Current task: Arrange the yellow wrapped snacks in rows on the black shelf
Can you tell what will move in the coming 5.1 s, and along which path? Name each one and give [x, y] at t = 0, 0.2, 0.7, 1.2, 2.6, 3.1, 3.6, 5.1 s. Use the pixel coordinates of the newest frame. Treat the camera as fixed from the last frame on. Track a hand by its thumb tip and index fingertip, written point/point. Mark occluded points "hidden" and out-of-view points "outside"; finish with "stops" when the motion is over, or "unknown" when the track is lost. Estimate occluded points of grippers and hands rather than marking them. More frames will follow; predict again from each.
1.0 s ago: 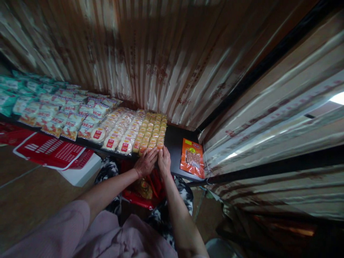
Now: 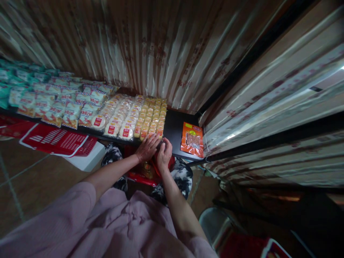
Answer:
left hand: [156, 150]/[161, 142] [153, 161]/[158, 154] [134, 172]/[137, 166] [137, 173]/[141, 169] [140, 175]/[143, 173] [141, 174]/[146, 169] [142, 169]/[145, 164] [146, 167]/[142, 162]
right hand: [165, 145]/[164, 140] [161, 156]/[158, 152] [149, 173]/[147, 167] [150, 175]/[148, 166] unknown

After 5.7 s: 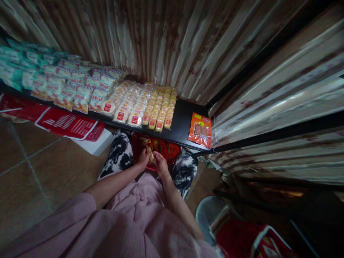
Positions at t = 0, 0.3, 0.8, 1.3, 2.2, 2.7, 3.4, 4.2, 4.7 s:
yellow wrapped snack: [150, 154] [151, 154] [150, 153] [149, 155] [153, 153] [158, 149] [161, 145] [144, 129] [142, 121]
left hand: [150, 153]/[150, 149] [149, 153]/[151, 150] [147, 155]/[149, 154] [146, 156]/[147, 154] [150, 154]/[151, 154] [152, 154]/[155, 151] [154, 152]/[159, 148] [140, 135]/[142, 128] [138, 127]/[141, 120]
right hand: [156, 155]/[154, 153] [155, 156]/[155, 153] [156, 156]/[155, 153] [155, 155]/[155, 153] [153, 154]/[152, 152] [157, 153]/[156, 152] [159, 150]/[162, 146] [146, 134]/[147, 131] [146, 130]/[145, 124]

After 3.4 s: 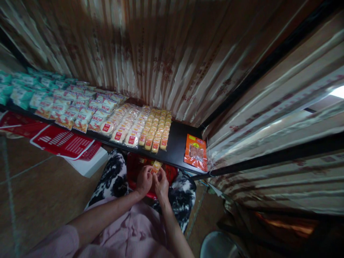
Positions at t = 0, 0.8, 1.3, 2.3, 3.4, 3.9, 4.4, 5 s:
yellow wrapped snack: [155, 168] [139, 150] [138, 142] [141, 141] stops
left hand: [148, 175]/[154, 170] [135, 156]/[137, 149] [134, 148]/[137, 140] [139, 148]/[139, 141] [144, 147]/[143, 140] [144, 147]/[142, 140] [144, 146]/[143, 139] [145, 146]/[142, 137]
right hand: [154, 173]/[157, 168] [142, 155]/[143, 152] [141, 151]/[140, 144] [143, 151]/[141, 145] [156, 143]/[164, 134] stops

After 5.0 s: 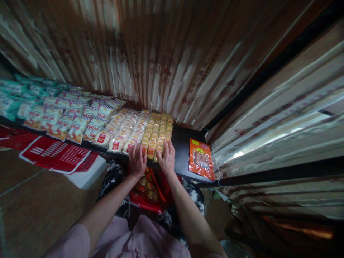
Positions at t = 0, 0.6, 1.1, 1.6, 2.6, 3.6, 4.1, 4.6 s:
left hand: [145, 156]/[142, 146] [146, 154]/[142, 143] [145, 154]/[139, 143] [119, 149]/[112, 141] [124, 149]/[114, 140] [123, 150]/[116, 140] [132, 161]/[131, 150] [132, 167]/[133, 156]

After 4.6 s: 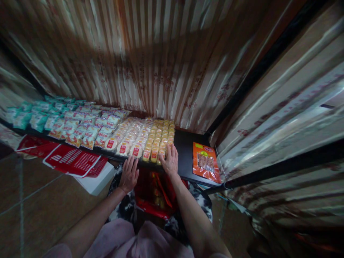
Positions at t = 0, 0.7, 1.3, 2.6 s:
left hand: [137, 170]/[138, 159] [154, 173]/[160, 166] [156, 171]/[162, 163] [158, 164]/[160, 153]
right hand: [161, 154]/[167, 145] [170, 153]/[173, 147] [170, 154]/[174, 148] [166, 150]/[172, 145]

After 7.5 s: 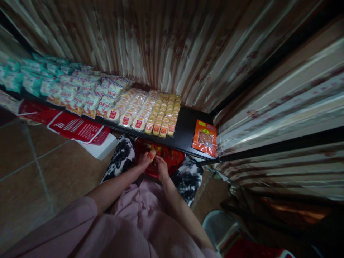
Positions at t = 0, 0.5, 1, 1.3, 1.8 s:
yellow wrapped snack: [152, 154] [155, 152] [162, 151] [165, 151] [176, 146]
right hand: [156, 159]/[155, 157] [158, 157]/[157, 155] [165, 156]/[162, 155] [170, 156]/[165, 156] [181, 155]/[178, 153]

